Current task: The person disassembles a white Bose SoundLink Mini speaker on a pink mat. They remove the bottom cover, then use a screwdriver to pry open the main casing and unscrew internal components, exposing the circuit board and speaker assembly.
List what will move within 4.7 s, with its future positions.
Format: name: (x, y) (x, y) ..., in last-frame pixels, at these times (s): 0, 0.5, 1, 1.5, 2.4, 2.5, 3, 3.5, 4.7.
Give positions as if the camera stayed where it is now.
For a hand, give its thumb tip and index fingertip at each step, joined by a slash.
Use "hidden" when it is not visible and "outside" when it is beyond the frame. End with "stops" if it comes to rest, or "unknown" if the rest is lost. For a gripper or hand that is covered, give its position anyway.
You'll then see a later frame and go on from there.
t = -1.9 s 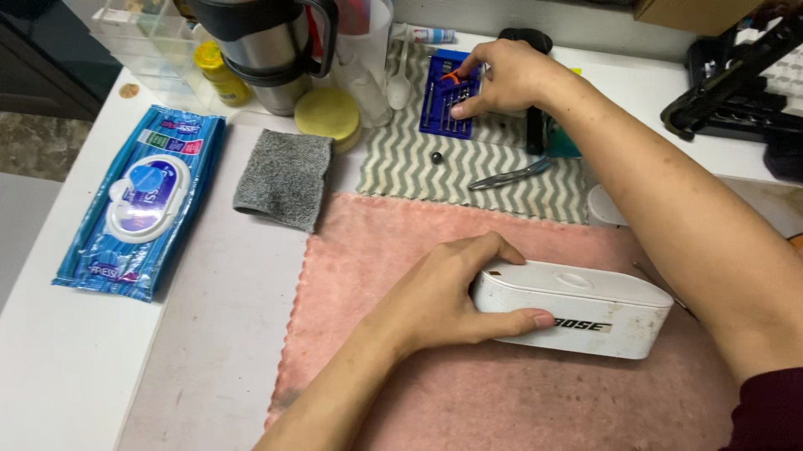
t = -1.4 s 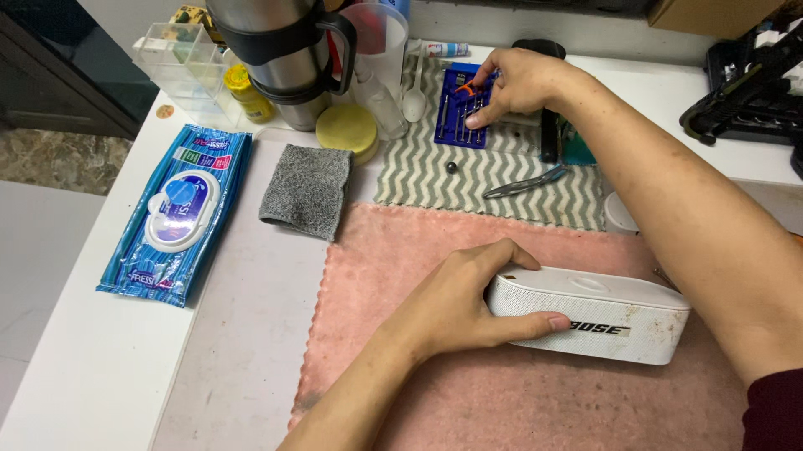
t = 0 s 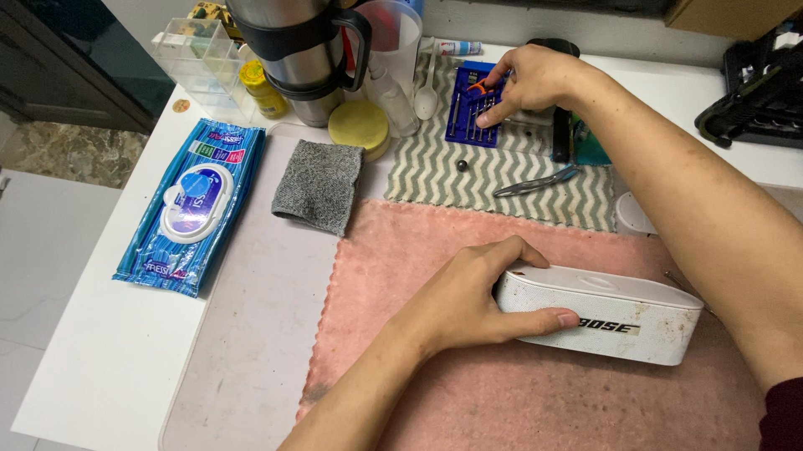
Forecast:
silver flathead precision screwdriver: hidden (485, 111) hidden hidden (505, 58) (504, 58) (645, 132) (774, 285) (792, 301)
right hand: (478, 127)/(491, 90) (482, 79)/(487, 72) (489, 67)/(494, 73) (499, 53)/(497, 63) (487, 68)/(490, 69) (483, 70)/(485, 72) (649, 138)/(594, 99) (775, 267)/(765, 262) (776, 301)/(771, 294)

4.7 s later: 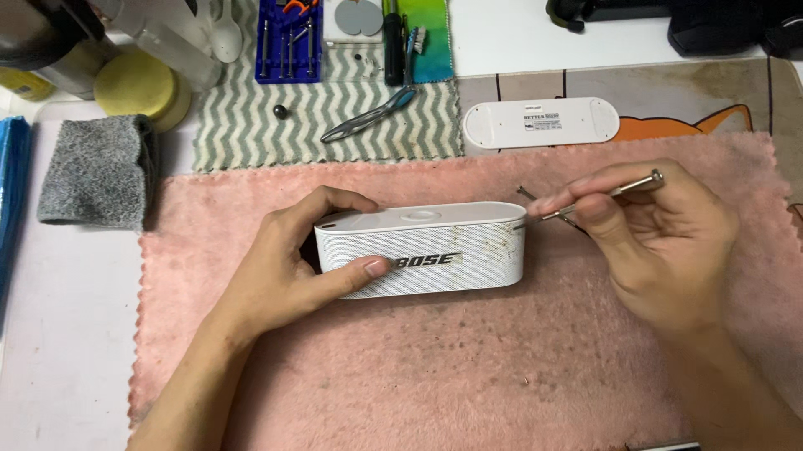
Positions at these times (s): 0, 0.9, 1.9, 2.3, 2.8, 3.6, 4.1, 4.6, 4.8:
white Bose speaker body: (420, 257) (420, 261) (418, 264) (420, 266) (421, 266) (440, 282) (433, 280) stops
white oval speaker top cover with button ring: (420, 217) (420, 222) (419, 225) (420, 227) (423, 227) (456, 234) (448, 227) (449, 231) (447, 234)
silver flathead precision screwdriver: (596, 198) (586, 248) (590, 251) (585, 265) (577, 288) (582, 295) (582, 304) (573, 301) (591, 286)
left hand: (381, 265)/(375, 216) (382, 275)/(372, 215) (381, 277)/(374, 211) (381, 281)/(378, 219) (382, 285)/(378, 217) (510, 270)/(435, 246) (504, 275)/(454, 216) (506, 283)/(460, 210) (507, 285)/(460, 228)
right hand: (580, 202)/(580, 194) (543, 246)/(570, 245) (559, 248)/(578, 251) (558, 252)/(577, 261) (559, 277)/(568, 282) (561, 292)/(568, 296) (560, 293)/(572, 300) (555, 298)/(565, 297) (568, 278)/(574, 283)

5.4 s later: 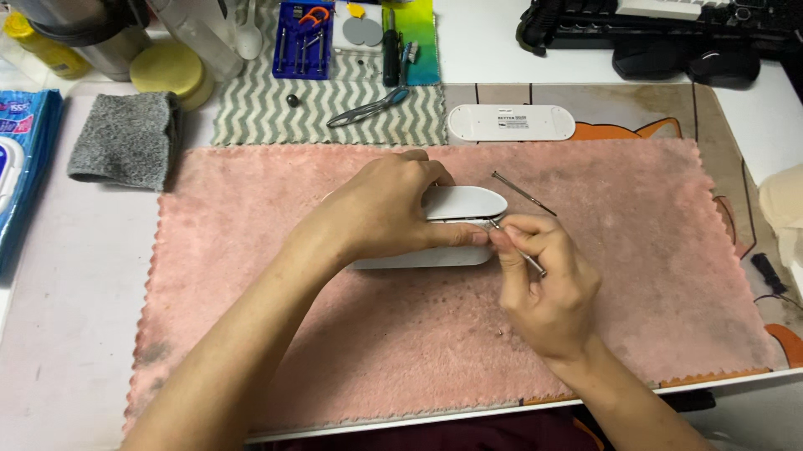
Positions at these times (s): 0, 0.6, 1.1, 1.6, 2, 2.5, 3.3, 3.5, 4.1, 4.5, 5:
white Bose speaker body: (424, 248) (424, 240) (424, 268) (418, 246) (411, 223) (403, 222) (414, 216) (411, 220) (418, 260) (418, 260) (413, 233)
white oval speaker top cover with button ring: (437, 203) (437, 198) (419, 242) (416, 207) (396, 185) (386, 183) (407, 177) (403, 183) (411, 227) (415, 231) (389, 173)
silver flathead precision screwdriver: (518, 251) (551, 252) (597, 228) (505, 240) (432, 186) (415, 202) (390, 215) (411, 225) (546, 142) (547, 144) (570, 138)
left hand: (484, 243)/(445, 206) (486, 237)/(447, 194) (438, 295)/(431, 207) (379, 254)/(376, 195) (373, 217)/(378, 184) (368, 217)/(375, 183) (367, 218)/(372, 177) (367, 223)/(376, 183) (369, 270)/(377, 201) (389, 264)/(392, 204) (344, 175)/(347, 203)
right hand: (500, 235)/(516, 239) (534, 248)/(541, 249) (581, 216)/(597, 230) (479, 240)/(506, 239) (404, 182)/(428, 184) (386, 189)/(409, 199) (374, 237)/(385, 220) (377, 224)/(395, 217) (531, 122)/(555, 140) (549, 125)/(557, 145) (549, 136)/(530, 138)

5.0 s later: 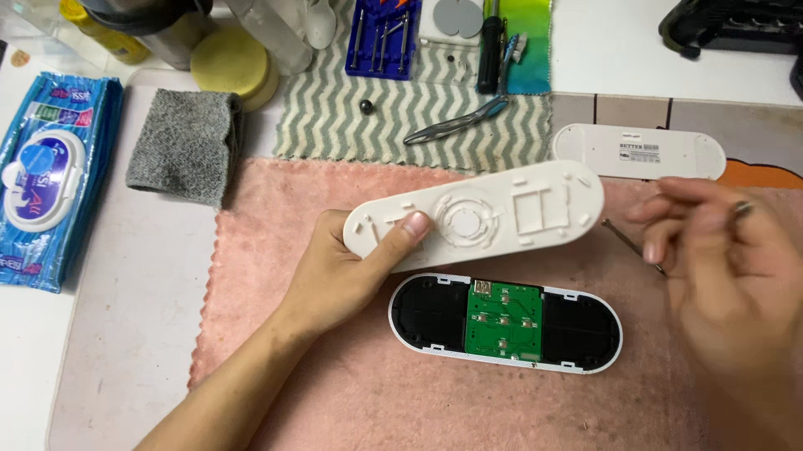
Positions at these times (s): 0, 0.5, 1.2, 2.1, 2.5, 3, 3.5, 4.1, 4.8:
white Bose speaker body: (504, 322) (504, 322) (504, 322) (506, 327) (502, 324) (503, 327) (514, 301) (512, 303) (499, 272)
white oval speaker top cover with button ring: (472, 217) (474, 245) (480, 242) (646, 144) (634, 149) stops
silver flathead precision screwdriver: (740, 210) (633, 273) (645, 271) outside (772, 137) (612, 233) (631, 214) (628, 221) (619, 260)
left hand: (420, 223)/(419, 253) (457, 259)/(402, 189) (440, 240)/(409, 180) (481, 407)/(500, 285) (458, 384)/(487, 255) (456, 366)/(488, 280) (458, 334)/(498, 292) (467, 335)/(482, 290) (465, 328)/(470, 238)
right hand: (708, 205)/(669, 192) (576, 263)/(588, 222) (589, 263)/(599, 217) (748, 124)/(738, 127) (748, 135)/(743, 126) (578, 242)/(586, 217) (646, 211)/(638, 210) (639, 215)/(643, 214) (624, 265)/(647, 254)

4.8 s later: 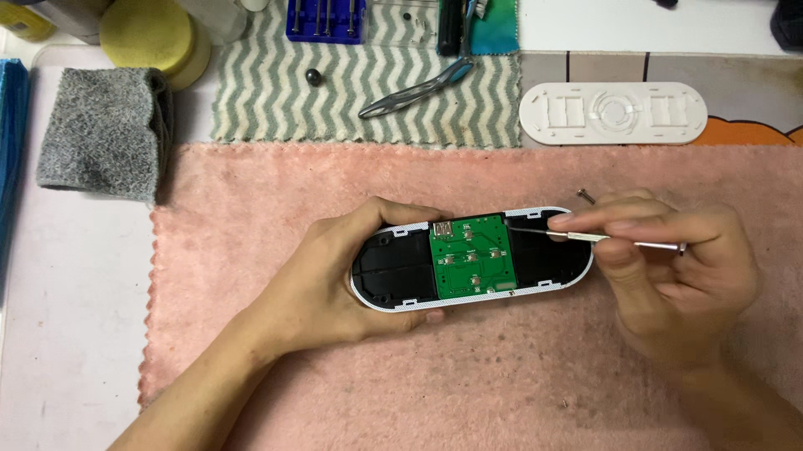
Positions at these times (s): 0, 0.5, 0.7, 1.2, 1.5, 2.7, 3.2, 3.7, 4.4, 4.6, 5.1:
white Bose speaker body: (472, 258) (486, 287) (484, 284) stops
silver flathead precision screwdriver: (598, 238) (619, 270) (606, 271) (583, 275) (585, 244) (630, 234) (639, 230) (627, 286) (603, 312) (604, 314) (598, 309)
left hand: (437, 321)/(438, 224) (435, 342)/(444, 240) (439, 335)/(451, 243) (438, 335)/(448, 242) (432, 333)/(449, 239) (440, 343)/(450, 245) (440, 342)/(452, 247) (450, 345)/(456, 246) stops
right hand: (604, 243)/(628, 229) (623, 266)/(636, 258) (610, 277)/(609, 260) (574, 287)/(575, 267) (579, 231)/(585, 233) (658, 196)/(644, 203) (645, 204)/(670, 215) (619, 285)/(609, 250) (581, 311)/(580, 295) (586, 309)/(583, 293) (583, 293)/(580, 277)

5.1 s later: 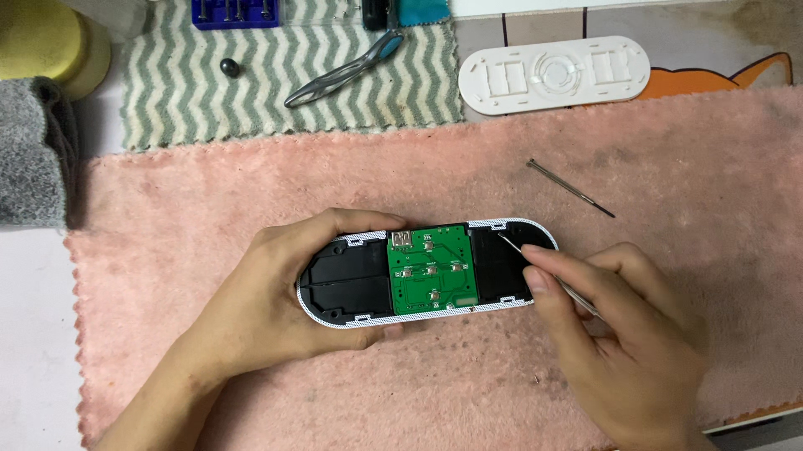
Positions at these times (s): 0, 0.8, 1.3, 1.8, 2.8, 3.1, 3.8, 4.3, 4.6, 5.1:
white Bose speaker body: (428, 272) (427, 272) (428, 272) (425, 271) (412, 271) (413, 270) (416, 273) (410, 280) stops
silver flathead precision screwdriver: (555, 279) (548, 282) (545, 278) (568, 298) (372, 259) (367, 251) (447, 287) (484, 139) (390, 216) (358, 242)
left hand: (399, 336)/(402, 232) (395, 334)/(403, 232) (382, 328)/(405, 233) (393, 332)/(401, 233) (383, 335)/(388, 229) (384, 340)/(387, 228) (383, 341)/(389, 231) (376, 361)/(380, 219) (372, 359)/(370, 210) (382, 349)/(371, 216)
right hand: (539, 265)/(533, 249) (537, 265)/(523, 250) (529, 256)/(521, 246) (547, 273)/(538, 253) (395, 289)/(374, 252) (389, 289)/(367, 247) (429, 288)/(415, 266) (507, 110)/(468, 139) (379, 217)/(356, 168) (352, 254)/(326, 163)

